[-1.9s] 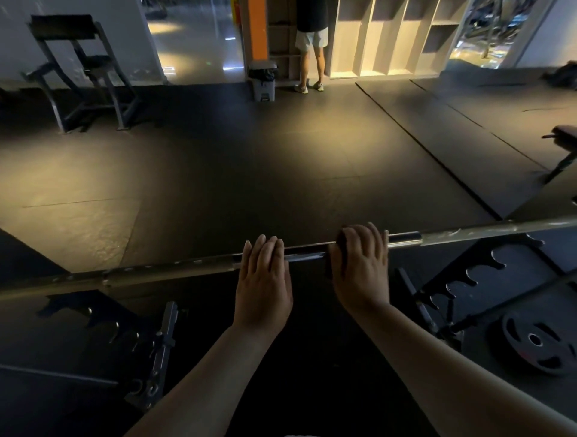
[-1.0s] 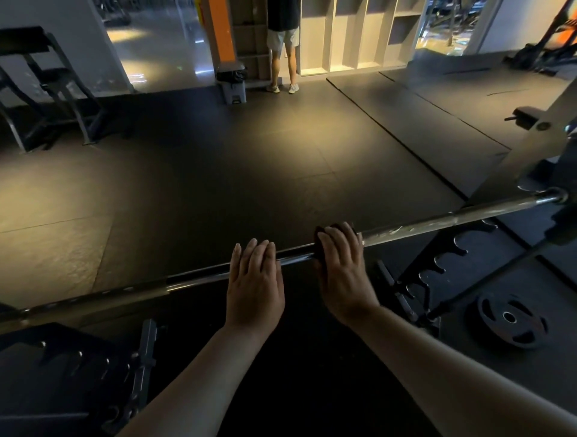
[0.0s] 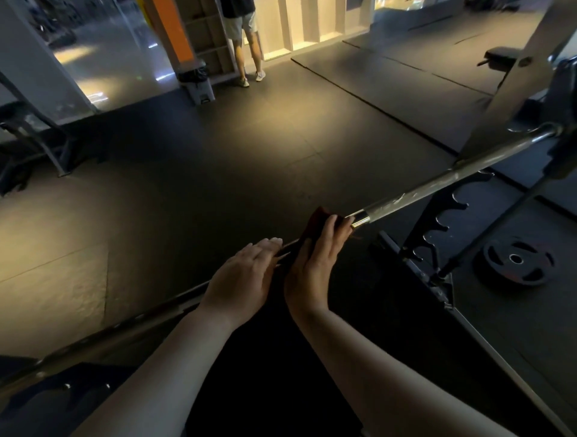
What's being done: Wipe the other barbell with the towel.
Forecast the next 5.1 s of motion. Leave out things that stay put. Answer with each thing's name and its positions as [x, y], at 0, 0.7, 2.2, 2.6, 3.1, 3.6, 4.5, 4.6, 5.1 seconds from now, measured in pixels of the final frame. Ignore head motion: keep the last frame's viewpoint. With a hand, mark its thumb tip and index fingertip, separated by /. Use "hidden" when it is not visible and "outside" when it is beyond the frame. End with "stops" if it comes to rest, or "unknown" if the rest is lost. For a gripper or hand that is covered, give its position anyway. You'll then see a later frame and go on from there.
dark red towel: [320, 229] [321, 243] [223, 292] [218, 275] [264, 259] [335, 229] [377, 212] [371, 215] [379, 207]
left hand: [270, 257]/[278, 234] [283, 251]/[289, 233] [188, 289]/[216, 274] [189, 294]/[213, 278] [208, 292]/[226, 270] [263, 273]/[268, 241] [346, 225]/[340, 203] [354, 224]/[347, 205] [354, 228]/[349, 213]
right hand: [304, 238]/[335, 210] [296, 251]/[347, 232] [203, 295]/[253, 285] [191, 300]/[221, 265] [254, 265]/[261, 238] [323, 224]/[327, 209] [366, 214]/[361, 198] [359, 230]/[356, 203] [372, 222]/[370, 202]

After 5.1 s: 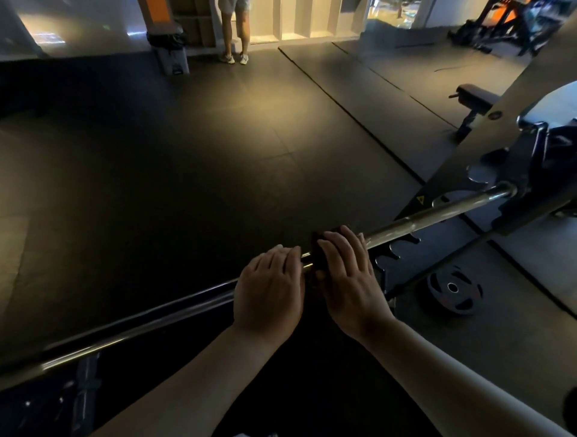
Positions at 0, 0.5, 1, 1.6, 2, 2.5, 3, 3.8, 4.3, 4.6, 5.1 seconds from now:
dark red towel: [329, 252] [333, 253] [347, 256] [337, 254] [335, 255] [347, 252] [343, 251] [335, 253] [343, 250] [335, 252] [358, 245]
left hand: [298, 273]/[295, 253] [299, 271]/[294, 252] [310, 270]/[302, 247] [320, 272]/[303, 245] [323, 274]/[306, 251] [321, 264]/[308, 242] [325, 286]/[312, 263] [314, 269]/[302, 250] [317, 279]/[305, 254] [314, 277]/[305, 254] [310, 271]/[305, 247]
right hand: [318, 269]/[321, 243] [324, 265]/[323, 242] [345, 249]/[338, 236] [330, 285]/[326, 241] [324, 272]/[320, 243] [340, 253]/[335, 237] [331, 256]/[324, 235] [320, 274]/[327, 245] [335, 253]/[330, 234] [322, 279]/[320, 236] [349, 241]/[345, 231]

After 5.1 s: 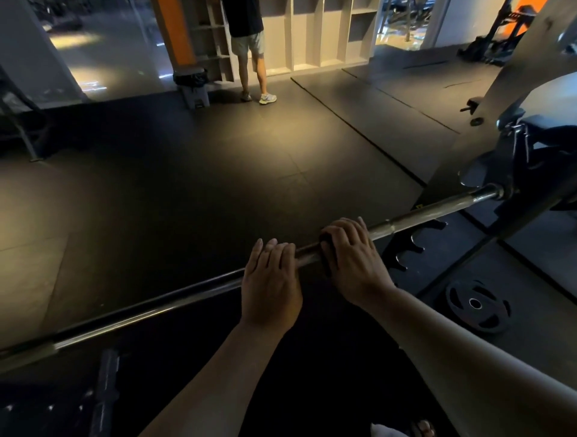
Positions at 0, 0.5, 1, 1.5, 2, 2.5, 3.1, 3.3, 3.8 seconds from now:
dark red towel: [335, 245] [327, 247] [314, 253] [340, 246] [351, 243] [366, 235] [372, 235] [375, 230] [366, 232]
left hand: [292, 271]/[287, 249] [297, 270]/[286, 251] [295, 269]/[288, 250] [293, 264]/[288, 250] [305, 257]/[297, 238] [313, 259]/[304, 239] [317, 256]/[310, 240] [317, 257]/[310, 242] [321, 260]/[310, 243]
right hand: [325, 241]/[325, 233] [313, 248]/[314, 241] [309, 275]/[306, 242] [332, 234]/[331, 236] [339, 235]/[339, 227] [352, 233]/[351, 225] [360, 239]/[360, 225] [360, 225]/[359, 225] [348, 233]/[349, 228]

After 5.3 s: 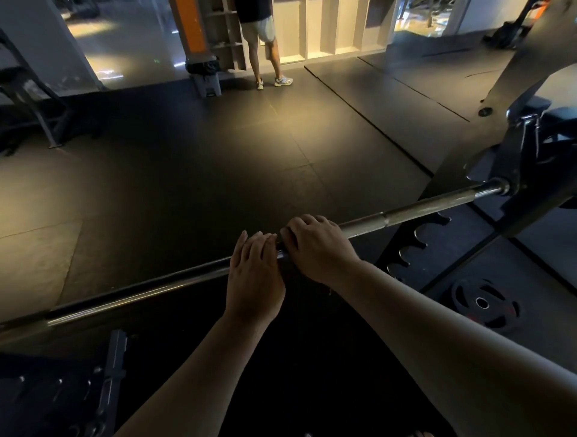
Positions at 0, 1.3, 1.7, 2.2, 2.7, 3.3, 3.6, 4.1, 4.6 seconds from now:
dark red towel: [299, 240] [352, 229] [378, 220] [424, 206] [412, 211] [438, 203] [427, 203] [456, 195] [481, 187]
left hand: [285, 266]/[274, 243] [299, 251]/[296, 226] [325, 248]/[324, 222] [353, 241]/[351, 219] [375, 235]/[372, 216] [395, 224]/[387, 208] [406, 223]/[397, 207] [415, 215]/[402, 203] [419, 210]/[405, 204]
right hand: [281, 236]/[286, 233] [343, 226]/[342, 214] [370, 213]/[365, 208] [415, 193]/[409, 191] [399, 210]/[395, 197] [431, 202]/[419, 191] [414, 216]/[409, 197] [451, 196]/[442, 191] [470, 175]/[459, 184]

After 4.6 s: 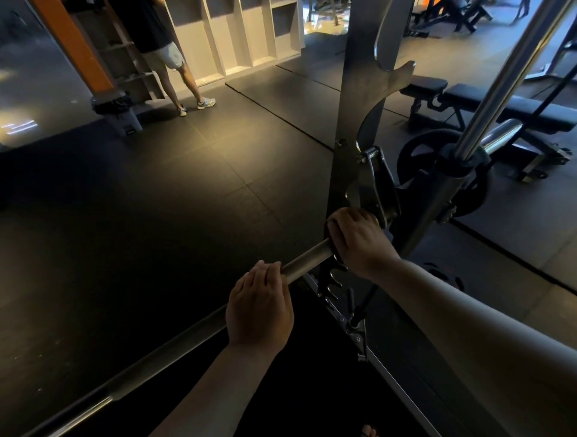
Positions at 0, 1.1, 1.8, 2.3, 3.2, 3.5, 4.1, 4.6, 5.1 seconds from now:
dark red towel: [347, 231] [320, 248] [313, 252] [324, 244] [349, 226] [319, 246] [301, 259] [288, 270] [280, 272]
left hand: [283, 280]/[276, 267] [287, 279]/[279, 266] [288, 281]/[279, 269] [287, 279]/[278, 266] [286, 277]/[279, 266] [284, 282]/[276, 266] [259, 302]/[253, 278] [258, 305]/[252, 282] [244, 312]/[239, 289]
right hand: [330, 224]/[330, 227] [314, 257]/[308, 243] [298, 259]/[296, 248] [319, 252]/[314, 239] [342, 234]/[344, 218] [312, 251]/[310, 234] [285, 275]/[290, 252] [279, 282]/[276, 262] [267, 302]/[267, 270]

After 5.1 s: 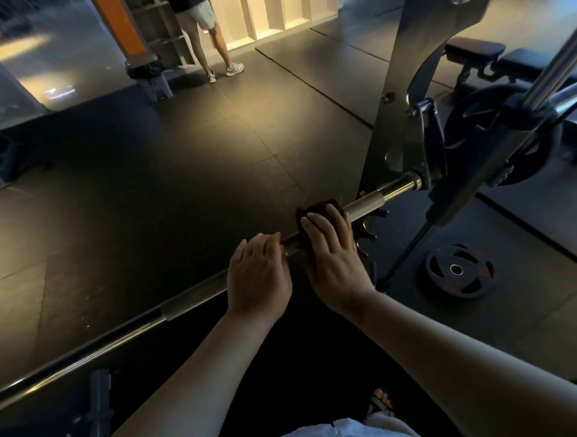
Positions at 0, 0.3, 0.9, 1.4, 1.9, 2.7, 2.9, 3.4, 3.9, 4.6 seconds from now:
dark red towel: [318, 223] [319, 225] [301, 233] [307, 233] [342, 215] [393, 190] [393, 187] [375, 197] [376, 199] [385, 202]
left hand: [282, 257]/[277, 238] [272, 264]/[269, 244] [281, 261]/[274, 246] [281, 259]/[276, 243] [291, 251]/[285, 238] [308, 238]/[301, 227] stops
right hand: [304, 250]/[305, 221] [305, 233]/[307, 215] [283, 260]/[280, 230] [294, 250]/[294, 226] [335, 220]/[333, 203] [382, 196]/[382, 181] [378, 189]/[378, 179] [365, 206]/[367, 188] [365, 213]/[374, 187] [363, 214]/[387, 185]

